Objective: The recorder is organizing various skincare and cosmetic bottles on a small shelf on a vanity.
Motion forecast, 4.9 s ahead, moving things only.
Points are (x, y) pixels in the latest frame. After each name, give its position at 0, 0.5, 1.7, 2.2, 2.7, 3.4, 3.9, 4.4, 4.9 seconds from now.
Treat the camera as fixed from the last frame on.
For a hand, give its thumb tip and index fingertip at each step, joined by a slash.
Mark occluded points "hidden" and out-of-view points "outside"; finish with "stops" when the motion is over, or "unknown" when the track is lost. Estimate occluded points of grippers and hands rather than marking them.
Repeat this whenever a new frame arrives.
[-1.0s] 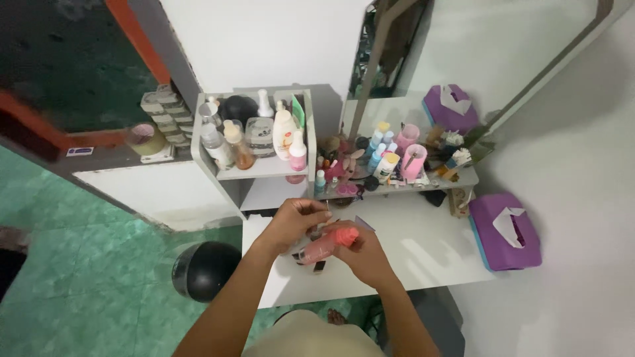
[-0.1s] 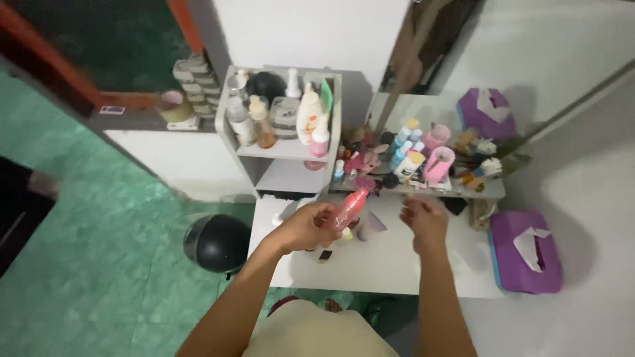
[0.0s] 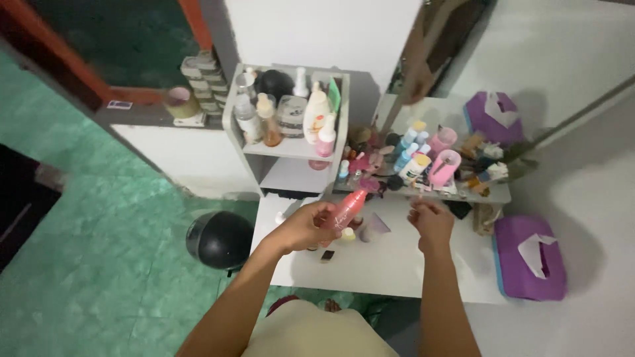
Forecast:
coral pink bottle: (345, 211) (310, 198) hidden hidden hidden hidden hidden hidden hidden
small dark red bottle with clear cap: hidden (353, 218) (353, 218) (353, 218) (353, 218) (353, 218) (354, 219) (353, 202) (341, 199)
left hand: (339, 236)/(341, 217) (314, 222)/(311, 202) (300, 165)/(291, 157) (312, 156)/(305, 146) (302, 164)/(295, 155) (293, 207)/(288, 195) (275, 206)/(268, 197) (297, 209)/(295, 196) (335, 223)/(337, 189)
right hand: (417, 203)/(415, 200) (417, 186)/(416, 184) (377, 221)/(372, 216) (385, 237)/(394, 224) (381, 229)/(390, 215) (356, 203)/(355, 194) (355, 218)/(363, 211) (367, 194)/(372, 191) (367, 190)/(362, 182)

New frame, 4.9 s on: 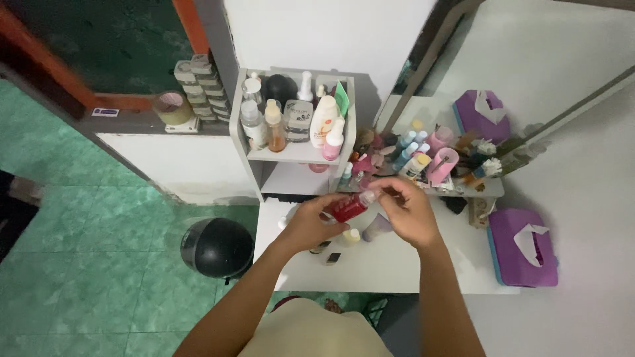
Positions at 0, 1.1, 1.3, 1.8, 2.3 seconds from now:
left hand: (347, 230)/(347, 195) (287, 161)/(283, 157) (292, 160)/(290, 153) (294, 159)/(290, 151) (298, 208)/(291, 200)
right hand: (378, 195)/(372, 188) (372, 232)/(371, 214) (381, 237)/(381, 219) (368, 238)/(368, 223) (345, 219)/(340, 212)

